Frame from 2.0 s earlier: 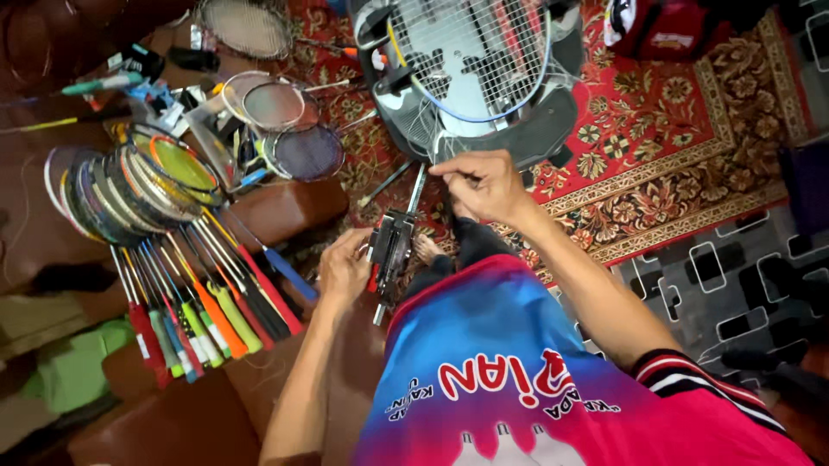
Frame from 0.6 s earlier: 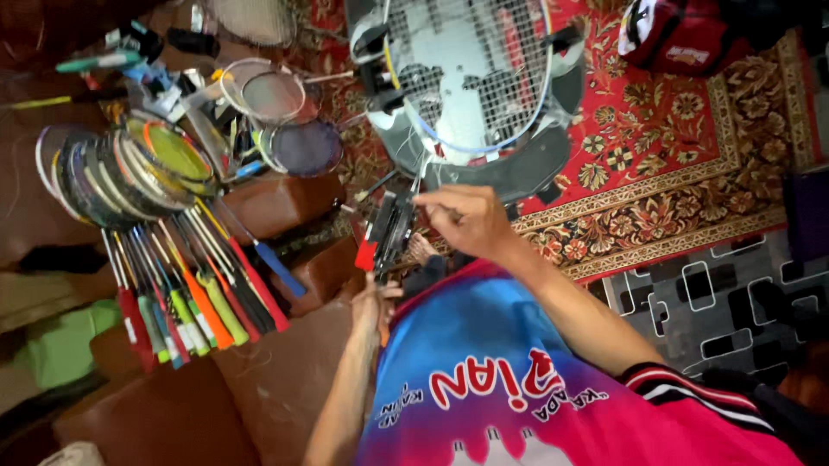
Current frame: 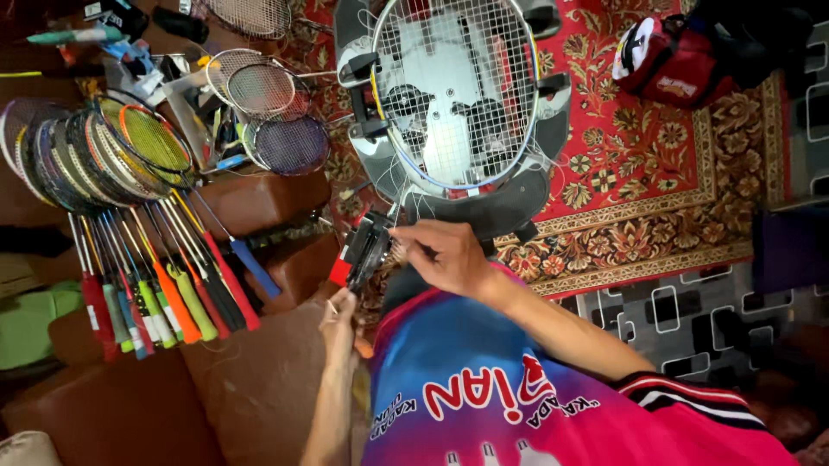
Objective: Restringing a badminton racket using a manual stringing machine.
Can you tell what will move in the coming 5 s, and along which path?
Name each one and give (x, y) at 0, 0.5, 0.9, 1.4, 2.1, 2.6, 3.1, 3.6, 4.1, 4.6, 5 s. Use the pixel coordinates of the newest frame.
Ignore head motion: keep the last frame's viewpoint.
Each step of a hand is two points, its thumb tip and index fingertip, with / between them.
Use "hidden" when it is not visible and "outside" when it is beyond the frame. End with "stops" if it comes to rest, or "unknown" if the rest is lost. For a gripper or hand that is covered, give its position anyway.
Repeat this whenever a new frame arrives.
left hand: (352, 295)/(349, 294) (342, 288)/(365, 301) (339, 285)/(365, 299) (358, 296)/(354, 291) (359, 295)/(351, 290) (339, 285)/(365, 298) (342, 288)/(364, 300) (351, 298)/(345, 294) (333, 289)/(360, 303) stops

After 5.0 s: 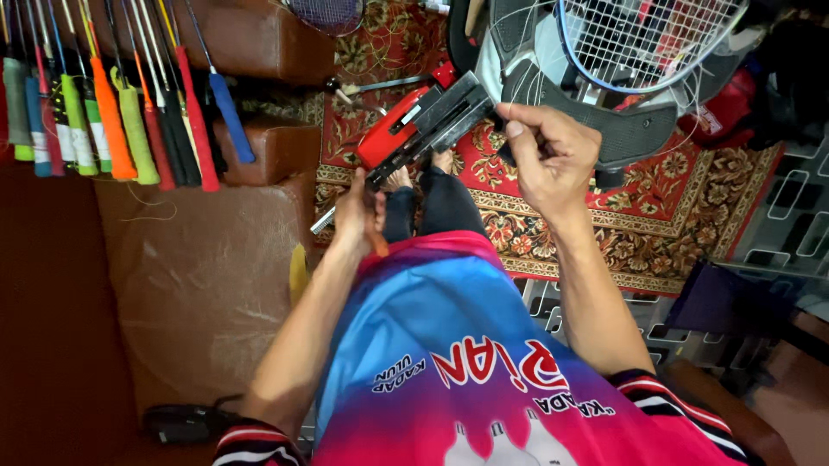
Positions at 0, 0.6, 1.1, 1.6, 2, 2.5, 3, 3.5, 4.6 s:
orange-handled stringing awl: (378, 242) (371, 244) (374, 244) (375, 243) (372, 245) (363, 248) stops
left hand: (358, 169)/(376, 192) (358, 171)/(384, 198) (357, 172)/(385, 197) (357, 169)/(383, 197) (359, 172)/(379, 196) (378, 189)/(370, 183) (377, 188)/(371, 185) (357, 168)/(383, 193) (363, 170)/(379, 193)

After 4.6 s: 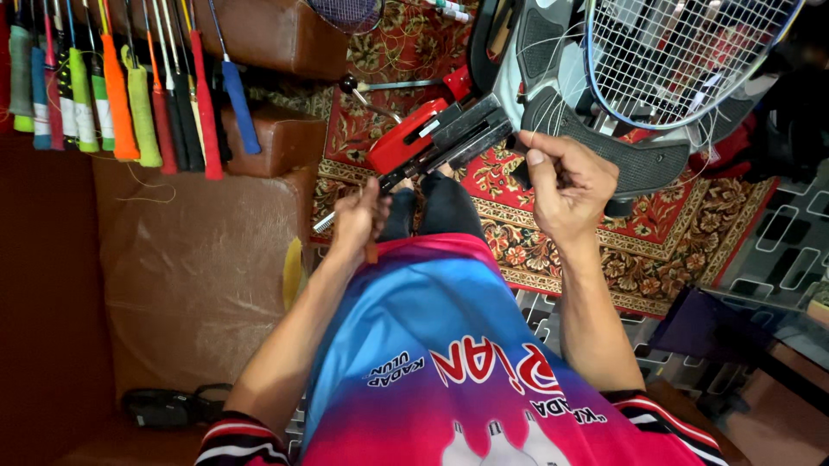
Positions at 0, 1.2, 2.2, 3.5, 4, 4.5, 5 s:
orange-handled stringing awl: (370, 250) (365, 254) (358, 252) (329, 170) (414, 144) (527, 110) (684, 62)
red and black string tensioner head: (438, 140) (438, 140) (437, 145) (484, 158) (496, 159) (506, 204) (482, 214)
left hand: (374, 178)/(388, 202) (384, 194)/(379, 190) (380, 196)/(377, 205) (336, 113)/(340, 109) (479, 55)/outside (689, 123)/(763, 127) (651, 166)/(712, 135)
right hand: (532, 145)/(524, 134) (532, 146)/(522, 137) (542, 151)/(530, 139) (555, 170)/(541, 154) (549, 178)/(539, 162) (494, 254)/(494, 234) (453, 262)/(467, 228)

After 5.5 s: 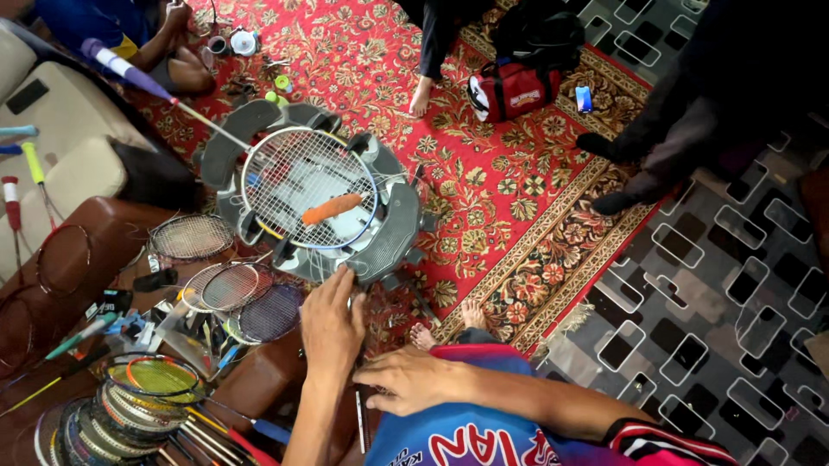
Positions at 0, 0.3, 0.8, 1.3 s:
left hand: (358, 296)/(351, 270) (365, 291)/(358, 274) (376, 294)/(361, 274) (376, 296)/(360, 272)
right hand: (370, 404)/(355, 381) (404, 368)/(378, 342) (513, 329)/(507, 311) (516, 340)/(516, 328)

